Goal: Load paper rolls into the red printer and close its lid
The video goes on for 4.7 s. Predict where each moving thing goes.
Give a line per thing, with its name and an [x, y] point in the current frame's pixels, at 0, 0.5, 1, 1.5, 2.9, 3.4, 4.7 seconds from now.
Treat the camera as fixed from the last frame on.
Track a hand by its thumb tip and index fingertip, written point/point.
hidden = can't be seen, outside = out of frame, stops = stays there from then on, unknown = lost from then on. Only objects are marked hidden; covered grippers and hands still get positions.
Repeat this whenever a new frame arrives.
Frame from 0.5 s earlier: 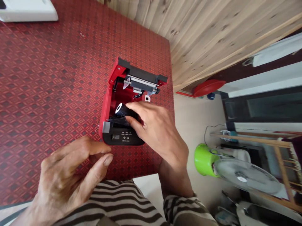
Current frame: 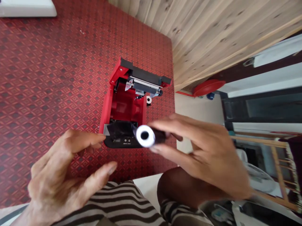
black and red printer lid: [141, 77] [141, 77] [141, 77] [141, 77] [141, 77] [141, 77] [142, 93]
black paper roll with white ends: [151, 136] [146, 125] [126, 110] [122, 109] [129, 112] stops
right hand: [147, 144]/[141, 130] [146, 131]/[141, 121] [133, 112]/[128, 112] [127, 108]/[123, 112] [127, 141]/[122, 130] [140, 144]/[138, 130] [174, 110]/[164, 101]

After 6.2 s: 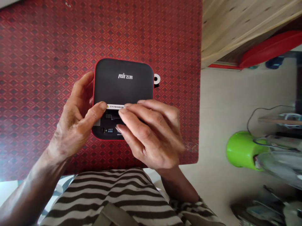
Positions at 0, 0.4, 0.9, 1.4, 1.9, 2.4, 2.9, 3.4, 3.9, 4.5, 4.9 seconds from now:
black and red printer lid: [124, 84] [124, 85] [127, 40] stops
black paper roll with white ends: [121, 97] [121, 97] [121, 97] [121, 97] [121, 97] [114, 96] [116, 97] [197, 117] [172, 107] [152, 111] [151, 111]
left hand: [111, 104]/[103, 72] [107, 103]/[101, 75] [94, 122]/[90, 97] [101, 118]/[98, 90] [84, 111]/[88, 94] [90, 115]/[93, 105] [93, 117]/[93, 107] [90, 113]/[89, 103] [91, 111]/[89, 101] stops
right hand: [122, 123]/[117, 115] [127, 126]/[126, 110] [160, 125]/[157, 118] [161, 124]/[156, 119] [158, 117]/[155, 109] [117, 88]/[113, 93] [118, 96]/[114, 96] [187, 123]/[200, 108] [164, 114]/[169, 103] [148, 115]/[147, 107] [165, 92]/[174, 71]

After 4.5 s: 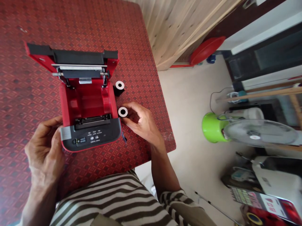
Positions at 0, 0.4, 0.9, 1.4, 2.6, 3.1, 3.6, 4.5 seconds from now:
black paper roll with white ends: [119, 88] [119, 88] [135, 76] [102, 121] [93, 137] [114, 166] [97, 219] [94, 115]
left hand: [64, 127]/[61, 118] [64, 126]/[62, 118] [63, 126]/[62, 119] [57, 174]/[27, 129] [63, 145]/[70, 154] [34, 150]/[40, 147] outside/[58, 142] [90, 171]/[92, 169]
right hand: [122, 119]/[119, 111] [129, 96]/[130, 78] [124, 80]/[127, 68] [104, 138]/[105, 109] [75, 170]/[76, 109] [115, 184]/[92, 166] outside/[64, 213] [95, 120]/[82, 113]

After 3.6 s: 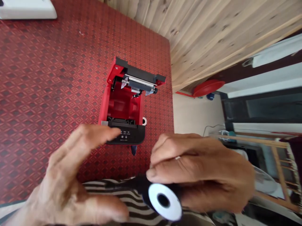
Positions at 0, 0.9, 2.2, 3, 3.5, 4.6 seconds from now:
black paper roll with white ends: [161, 198] [134, 117] [120, 106] [121, 110] stops
left hand: [126, 206]/[112, 131] [125, 164]/[125, 163] [115, 150]/[119, 153] [115, 151]/[118, 153] [115, 150]/[119, 144] [112, 147]/[121, 144]
right hand: [173, 209]/[148, 185] [133, 122]/[126, 113] [123, 105]/[116, 109] [121, 130]/[112, 124] [128, 134]/[121, 132] [126, 147]/[121, 147]

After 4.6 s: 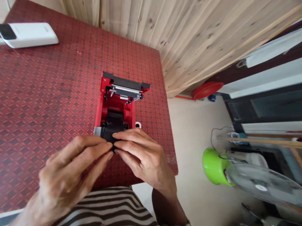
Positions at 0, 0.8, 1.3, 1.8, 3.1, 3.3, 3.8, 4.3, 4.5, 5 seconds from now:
black and red printer lid: [125, 87] [120, 107] [119, 108] [121, 108] [125, 99] [126, 85] stops
left hand: [103, 149]/[110, 146] [110, 127]/[118, 120] [111, 137]/[120, 126] [79, 122]/[80, 108] [103, 127]/[101, 107] [104, 128]/[102, 107] [107, 131]/[101, 112] [105, 138]/[103, 119] [102, 137]/[102, 120] [102, 141]/[100, 121]
right hand: [117, 149]/[112, 149] [113, 152]/[114, 148] [130, 144]/[129, 140] [153, 130]/[150, 128] [154, 123]/[152, 120] [155, 122]/[153, 121] [155, 127]/[151, 128] [157, 130]/[150, 130] [159, 130]/[152, 131] [162, 131]/[154, 131]

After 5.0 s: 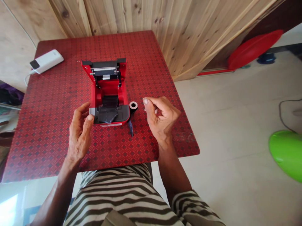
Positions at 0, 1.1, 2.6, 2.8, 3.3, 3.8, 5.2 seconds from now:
black paper roll with white ends: [110, 101] [110, 101] [108, 101] [108, 100] [107, 99] [109, 97] [137, 94]
left hand: [94, 117]/[92, 103] [96, 98]/[97, 88] [85, 101]/[88, 93] [84, 101]/[89, 94] [93, 105]/[93, 94] [94, 106]/[93, 94] [95, 104]/[94, 91]
right hand: [147, 100]/[142, 103] [142, 96]/[140, 96] [108, 99]/[107, 102] [108, 100]/[107, 101] [108, 97]/[105, 97] [103, 99]/[104, 99] [143, 101]/[143, 97]

